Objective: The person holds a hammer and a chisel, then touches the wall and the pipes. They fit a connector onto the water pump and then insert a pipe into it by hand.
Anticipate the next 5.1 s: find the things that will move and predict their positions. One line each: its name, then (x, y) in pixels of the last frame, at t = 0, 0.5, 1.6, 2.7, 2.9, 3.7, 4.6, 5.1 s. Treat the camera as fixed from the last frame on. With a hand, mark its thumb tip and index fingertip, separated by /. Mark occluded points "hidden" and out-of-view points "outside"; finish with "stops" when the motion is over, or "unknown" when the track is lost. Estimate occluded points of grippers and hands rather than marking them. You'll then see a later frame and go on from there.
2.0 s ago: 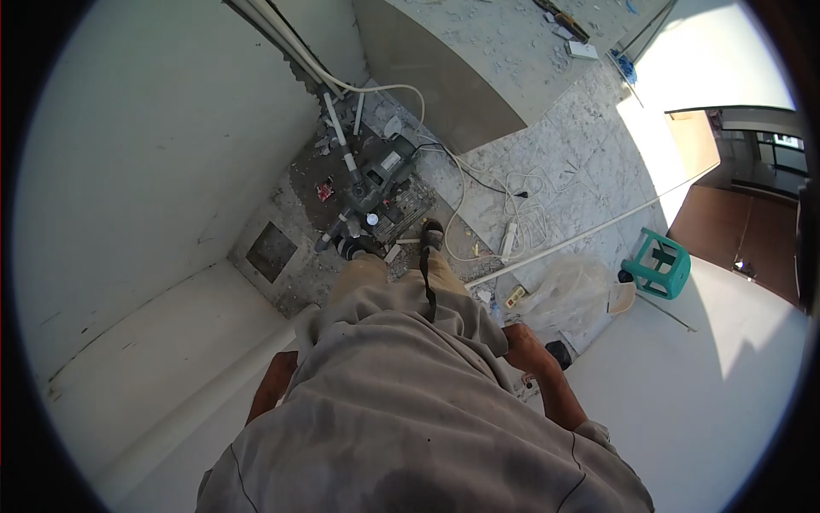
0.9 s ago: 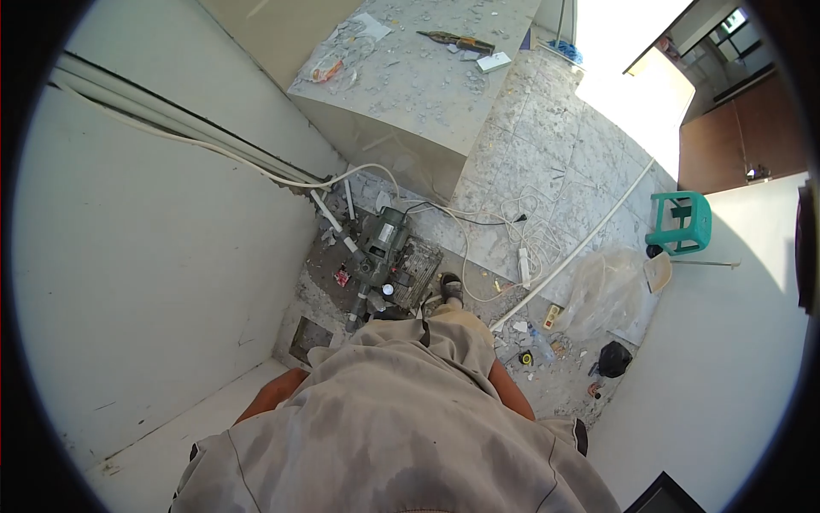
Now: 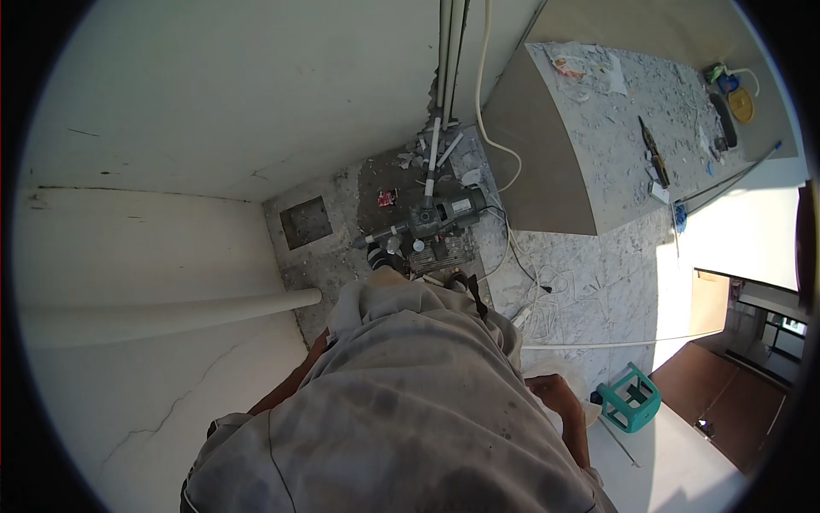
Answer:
left hand: (343, 334)/(347, 324) (381, 316)/(383, 311) (343, 346)/(338, 351) (394, 299)/(394, 271) (379, 303)/(376, 280) (341, 295)/(336, 292) (331, 306)/(329, 304) (340, 295)/(336, 292)
right hand: (533, 390)/(529, 376) (547, 319)/(554, 302) (564, 359)/(571, 344) (551, 342)/(558, 330) (545, 341)/(550, 330) (497, 376)/(496, 373) (512, 342)/(512, 342) (506, 356)/(508, 359)

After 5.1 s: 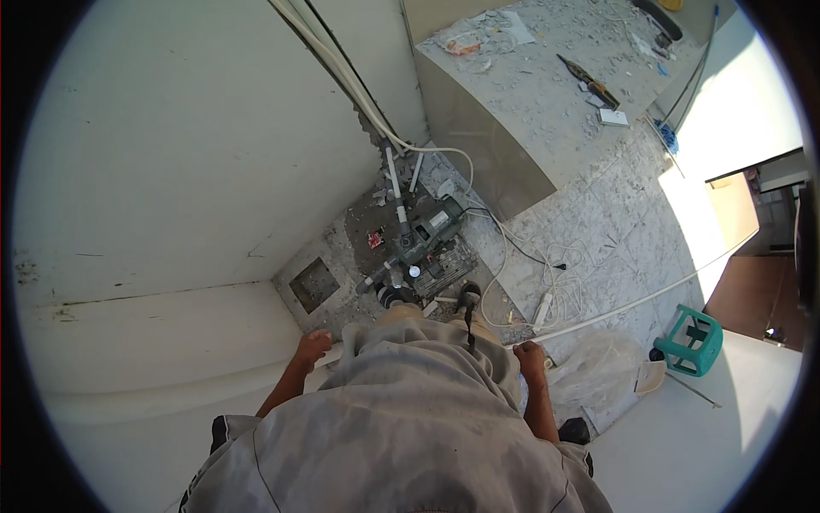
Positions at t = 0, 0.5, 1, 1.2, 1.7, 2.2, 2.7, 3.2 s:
left hand: (330, 335)/(330, 334) (333, 329)/(334, 329) (335, 328)/(335, 330) (339, 330)/(337, 328) (343, 308)/(339, 308) (295, 479)/(389, 370) outside (162, 259)/(159, 256)
right hand: (515, 348)/(519, 350) (515, 347)/(516, 347) (509, 355)/(511, 355) (511, 360)/(513, 361) (513, 409)/(510, 410) (526, 358)/(524, 359) (527, 321)/(526, 323) (519, 318)/(520, 319)

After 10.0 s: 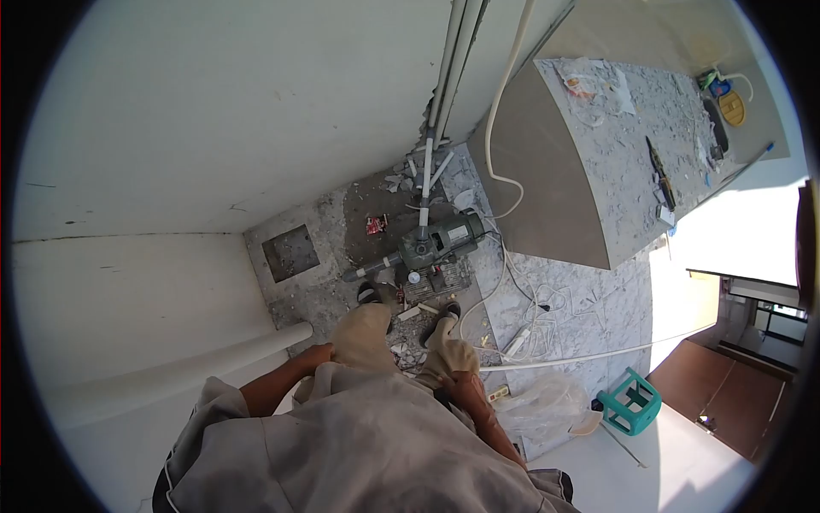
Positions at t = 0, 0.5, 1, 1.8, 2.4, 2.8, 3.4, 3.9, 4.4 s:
left hand: (342, 360)/(329, 352) (361, 362)/(357, 358) (401, 243)/(398, 237) (411, 233)/(411, 232) stops
right hand: (441, 378)/(452, 383) (461, 340)/(466, 340) (478, 257)/(474, 256) (467, 246)/(465, 247) (463, 250)/(463, 254) (478, 251)/(475, 254) (429, 223)/(432, 223) (431, 236)/(429, 222) (429, 239)/(431, 226)

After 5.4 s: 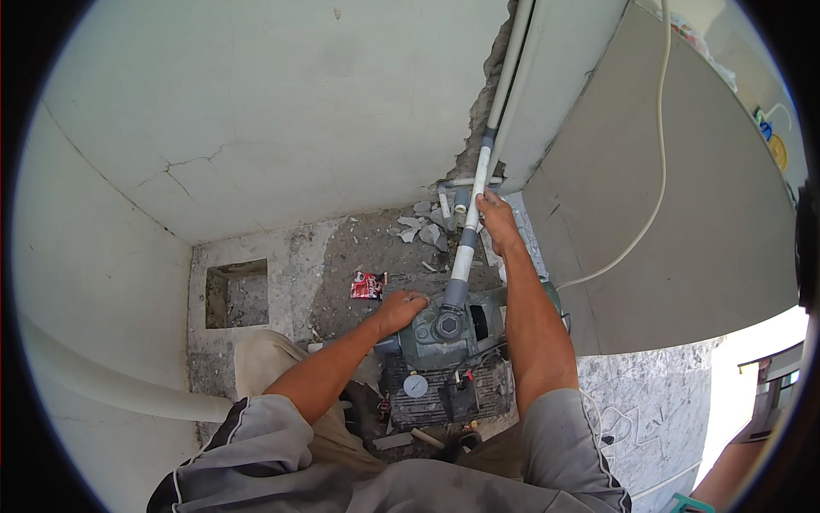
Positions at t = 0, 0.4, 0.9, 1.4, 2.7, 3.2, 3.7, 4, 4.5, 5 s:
left hand: (424, 302)/(424, 303) (459, 213)/(456, 200) (467, 227)/(464, 220) (485, 241)/(481, 245) (481, 251)/(474, 260) (481, 254)/(475, 260) (482, 256)/(478, 261) (483, 258)/(477, 261) (482, 259)/(476, 261) (471, 249)/(472, 260)
right hand: (476, 196)/(484, 189) (471, 202)/(483, 190) (471, 201)/(482, 190) (442, 314)/(473, 309) (429, 322)/(458, 315) (461, 336)/(481, 317) (476, 357)/(483, 328) (493, 357)/(494, 335) (484, 354)/(486, 335) (498, 330)/(499, 316)

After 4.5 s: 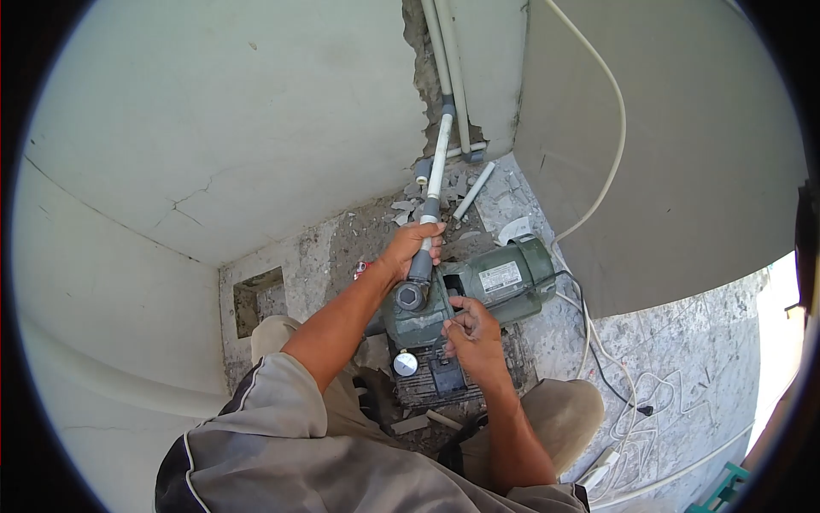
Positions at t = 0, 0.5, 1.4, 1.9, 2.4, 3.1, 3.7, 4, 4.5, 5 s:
left hand: (442, 225)/(439, 229) (429, 217)/(437, 228) (366, 337)/(371, 316) (368, 340)/(372, 317) (377, 340)/(368, 321) (377, 337)/(368, 320) (377, 340)/(367, 322) (379, 343)/(376, 323) (381, 341)/(374, 317) (381, 342)/(375, 314)
right hand: (447, 324)/(451, 303) (458, 296)/(463, 282) (494, 239)/(513, 239) (498, 243)/(513, 240) (553, 299)/(530, 281) (551, 291)/(527, 274) stops

